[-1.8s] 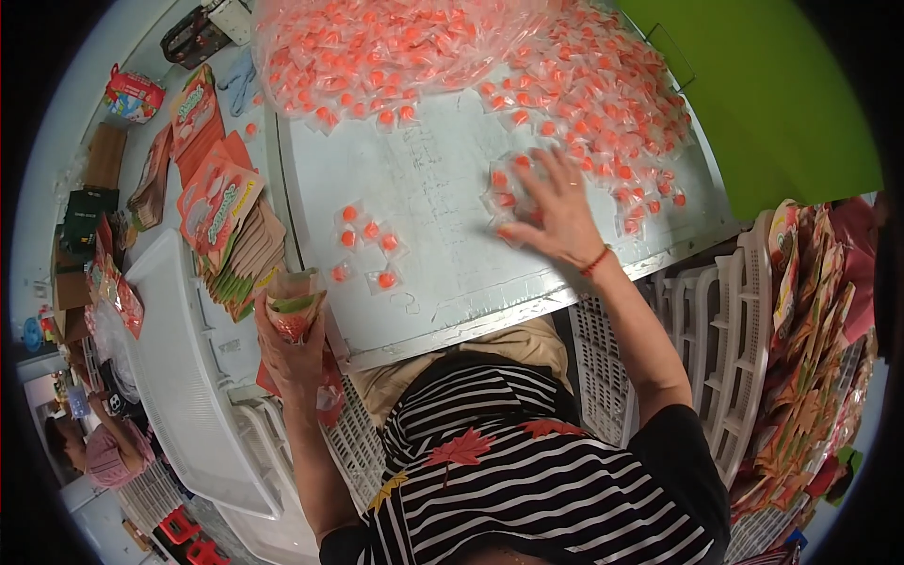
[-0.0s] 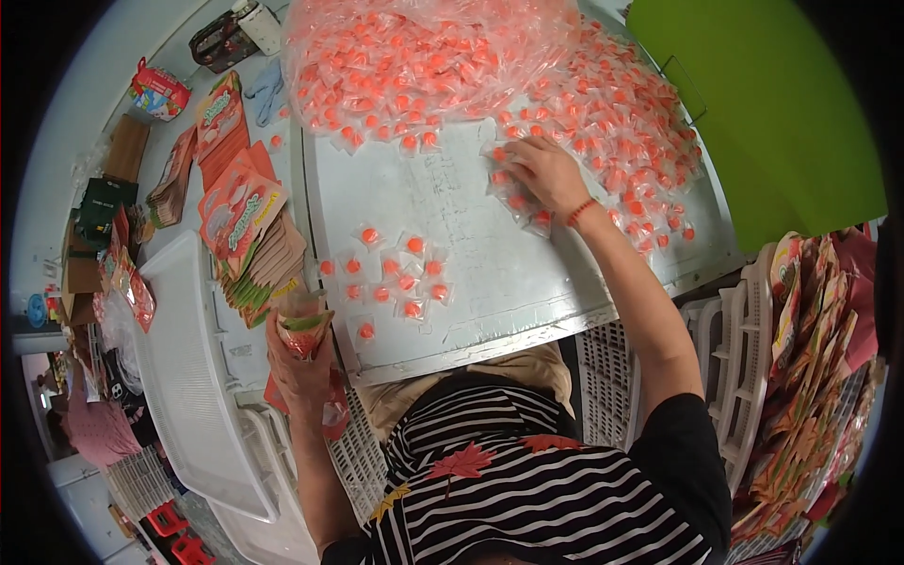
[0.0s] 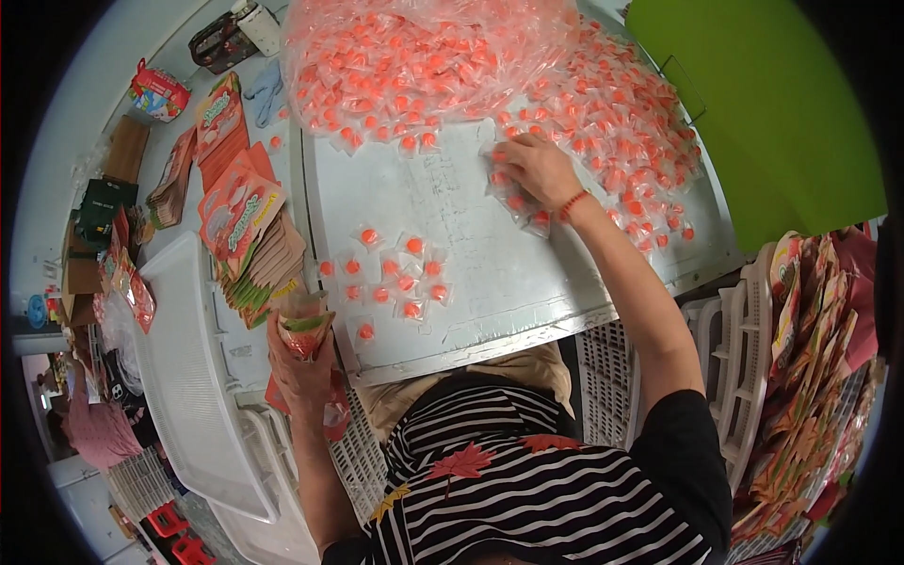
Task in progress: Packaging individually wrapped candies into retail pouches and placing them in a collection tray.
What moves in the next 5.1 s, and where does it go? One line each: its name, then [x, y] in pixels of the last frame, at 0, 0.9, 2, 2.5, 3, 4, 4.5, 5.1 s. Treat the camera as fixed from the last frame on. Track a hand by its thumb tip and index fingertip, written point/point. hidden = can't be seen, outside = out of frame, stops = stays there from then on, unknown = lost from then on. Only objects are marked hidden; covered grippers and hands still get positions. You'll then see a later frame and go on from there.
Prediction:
orange Peeled Fudge pouch: [305, 336] [303, 341] [341, 318] [372, 281] [356, 284] [298, 353] [340, 310] [369, 290]
handful of wrapped orange candies: [517, 181] [514, 211] [496, 222] [482, 206] [379, 258] hidden hidden hidden
handful of wrapped orange candies: hidden [423, 280] [423, 280] [423, 280] [418, 282] [409, 286] [425, 247] [386, 262]
left hand: [326, 335]/[274, 308] [326, 339]/[275, 315] [374, 325]/[321, 284] [407, 288]/[347, 244] [407, 288]/[349, 242] [329, 343]/[257, 328] [371, 314]/[312, 279] [402, 301]/[356, 251]
right hand: [506, 161]/[502, 148] [598, 185]/[581, 158] [469, 246]/[460, 213] [470, 161]/[471, 175] [373, 236]/[380, 239] [388, 307]/[392, 254] [412, 246]/[421, 240] [364, 238]/[382, 241]

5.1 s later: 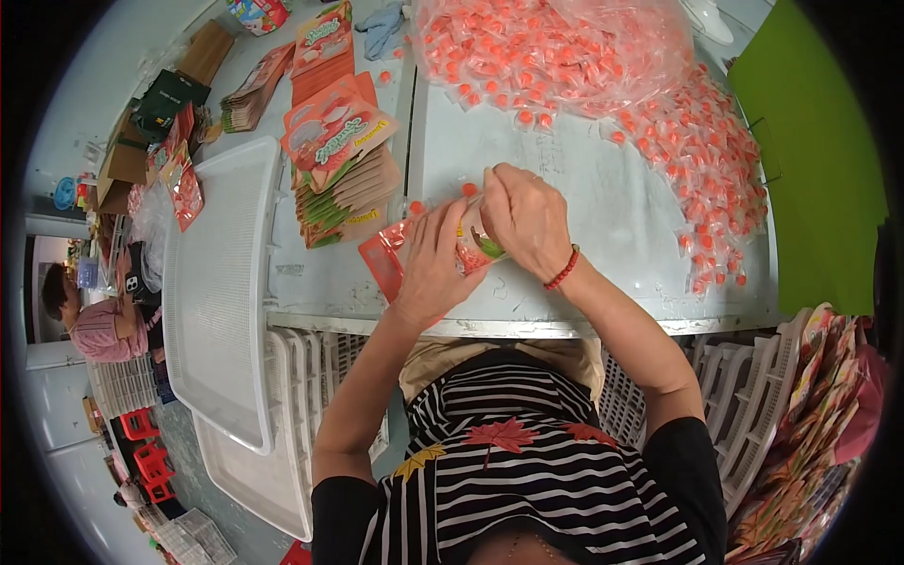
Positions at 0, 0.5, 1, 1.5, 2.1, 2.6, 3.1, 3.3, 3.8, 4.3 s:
orange Peeled Fudge pouch: [459, 240] [453, 241] [449, 247] [452, 237] [338, 213] [336, 243] [429, 207] [421, 223] [423, 203] [469, 272]
handful of wrapped orange candies: [500, 215] [489, 218] [476, 222] hidden hidden hidden hidden hidden hidden hidden
handful of wrapped orange candies: [442, 217] [442, 217] [442, 217] [442, 217] [442, 217] [460, 207] [491, 159] [463, 190] hidden hidden
left hand: [485, 261]/[461, 199] [481, 261]/[455, 200] [495, 268]/[457, 198] [494, 252]/[447, 185] [383, 221]/[312, 199] [381, 251]/[303, 219] [469, 230]/[412, 171] [485, 236]/[432, 174] [489, 212]/[403, 157] [442, 216]/[455, 201]
right hand: [482, 186]/[494, 195] [491, 185]/[497, 192] [464, 180]/[474, 190] [464, 167]/[467, 153] [469, 257]/[476, 217] [441, 223]/[443, 200] [482, 139]/[488, 153] [439, 169]/[461, 176] [411, 192]/[438, 178] [491, 267]/[492, 235]

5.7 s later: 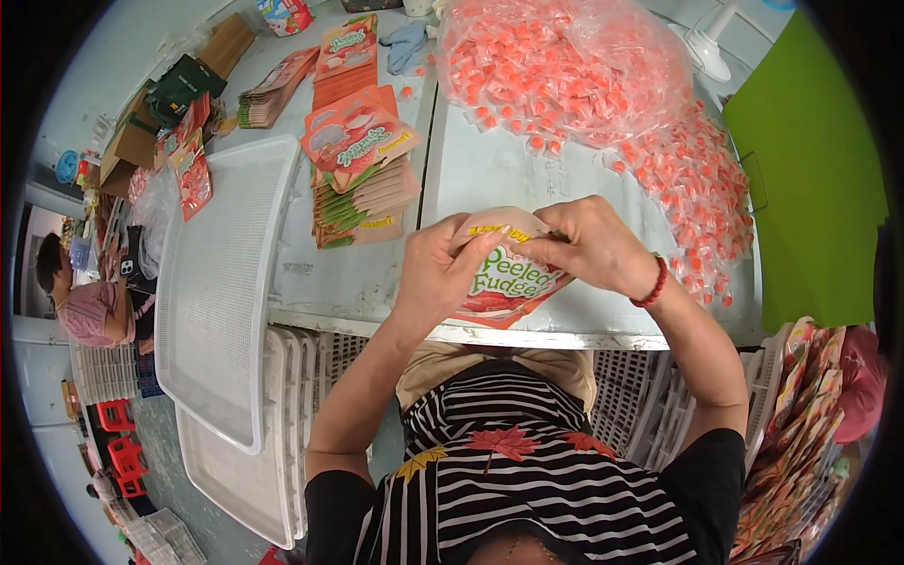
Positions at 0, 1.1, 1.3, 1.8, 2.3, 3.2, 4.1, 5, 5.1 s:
orange Peeled Fudge pouch: [506, 271] [395, 157] [332, 140] [201, 165] [219, 156] [220, 163] [209, 159] [204, 169] [204, 169]
left hand: [491, 235]/[496, 226] [423, 249]/[335, 186] [365, 207]/[287, 173] [231, 173]/[209, 178] [235, 148]/[203, 184] [175, 201]/[179, 233] [225, 174]/[196, 173] [387, 178]/[378, 161] [386, 178]/[378, 166]
right hand: [522, 254]/[539, 245] [350, 201]/[350, 190] [285, 195]/[284, 181] [480, 236]/[474, 227] [503, 264]/[492, 255] [491, 254]/[482, 245] [499, 269]/[489, 257] [480, 260]/[474, 247] [480, 260]/[475, 247]

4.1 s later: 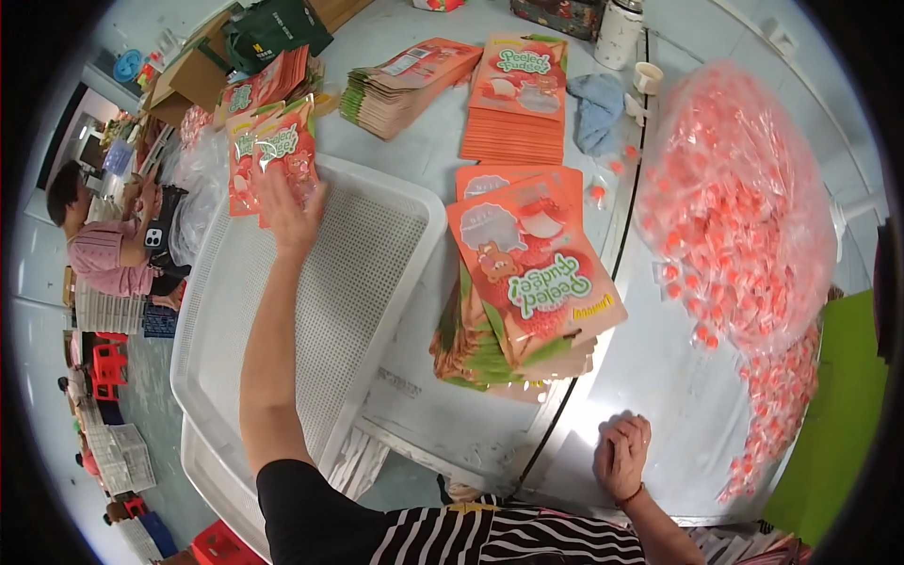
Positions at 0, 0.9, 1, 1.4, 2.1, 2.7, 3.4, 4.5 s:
orange Peeled Fudge pouch: [285, 153] [277, 182] stops
orange Peeled Fudge pouch: [537, 268] [562, 288] [564, 290] [663, 402] [650, 423] [678, 468] [664, 497] [579, 492]
left hand: [304, 183]/[263, 168] [552, 330]/[550, 303] [550, 330]/[546, 308] [626, 416]/[609, 410] [635, 428]/[652, 413] [654, 477]/[688, 469] [630, 500]/[687, 469] [548, 477]/[568, 435]
right hand: [607, 440]/[606, 431] [598, 432]/[601, 423] [597, 432]/[601, 424] [629, 430]/[631, 420] [635, 436]/[645, 427] [670, 432]/[664, 423] [636, 476]/[627, 459] [748, 409]/[744, 389]

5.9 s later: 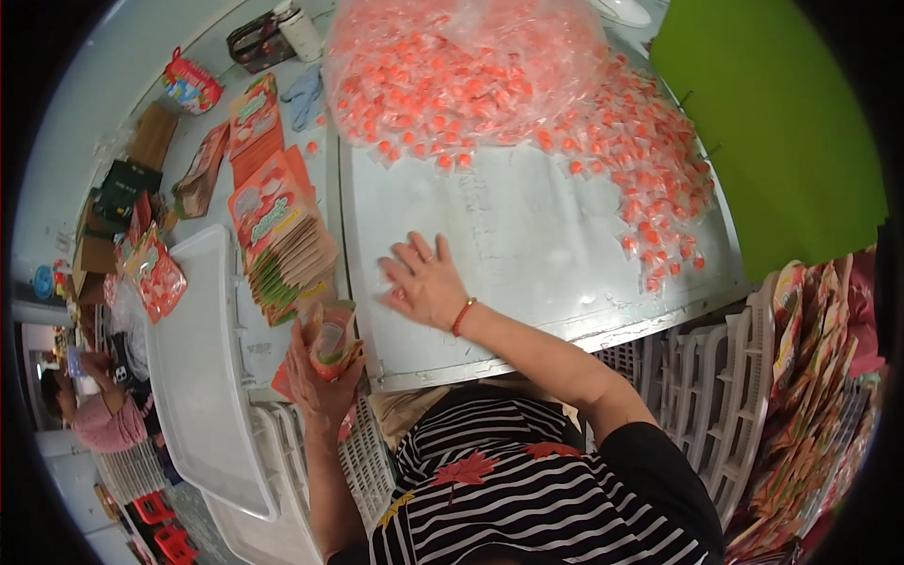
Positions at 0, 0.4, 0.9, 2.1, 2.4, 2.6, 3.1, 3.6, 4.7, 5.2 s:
handful of wrapped orange candies: hidden hidden hidden hidden hidden hidden hidden [462, 149] [485, 193] [464, 246]
right hand: [389, 296]/[387, 263] [559, 168]/[572, 148] [636, 175]/[624, 167] [486, 220]/[496, 187] [440, 269]/[435, 247] [449, 248]/[444, 222] [404, 254]/[396, 234] [439, 167]/[447, 139] [481, 202]/[477, 179] [422, 173]/[420, 157]

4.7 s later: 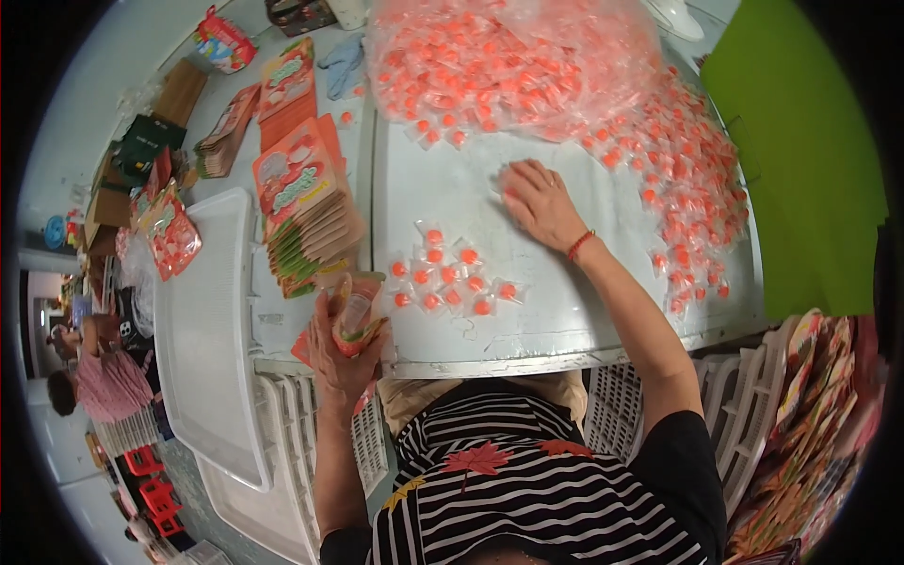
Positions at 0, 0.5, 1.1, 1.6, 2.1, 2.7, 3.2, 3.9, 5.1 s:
orange Peeled Fudge pouch: [352, 316] [342, 319] [360, 302] [394, 277] [394, 273] [399, 275] [409, 282] [411, 253] [342, 273]
handful of wrapped orange candies: [520, 186] [492, 238] [494, 250] [483, 239] [463, 260] [473, 258] [445, 260] hidden hidden
left hand: [378, 337]/[322, 290] [376, 339]/[312, 295] [396, 320]/[336, 272] [441, 294]/[381, 235] [445, 301]/[396, 231] [437, 300]/[398, 227] [454, 305]/[424, 236] [455, 284]/[391, 209] [389, 287]/[289, 249]
right hand: [515, 195]/[513, 171] [457, 158]/[456, 141] [476, 271]/[473, 223] [477, 246]/[477, 230] [473, 271]/[456, 262] [483, 276]/[460, 256] [440, 267]/[444, 266] [489, 137]/[455, 170] [464, 277]/[456, 243]

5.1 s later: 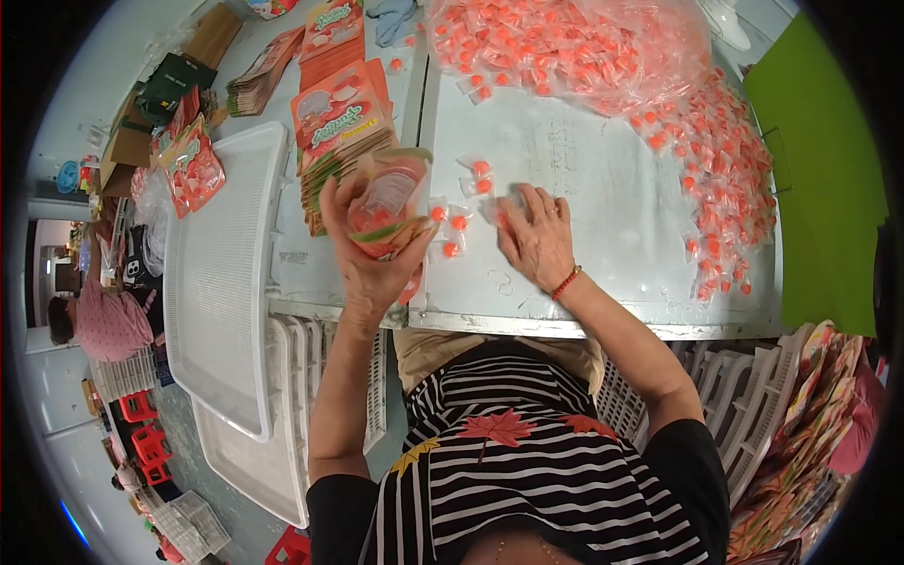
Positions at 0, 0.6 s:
orange Peeled Fudge pouch: [386, 209] [427, 200]
left hand: [432, 231]/[333, 178] [467, 226]/[398, 163]
right hand: [501, 235]/[498, 199] [518, 179]/[526, 186]

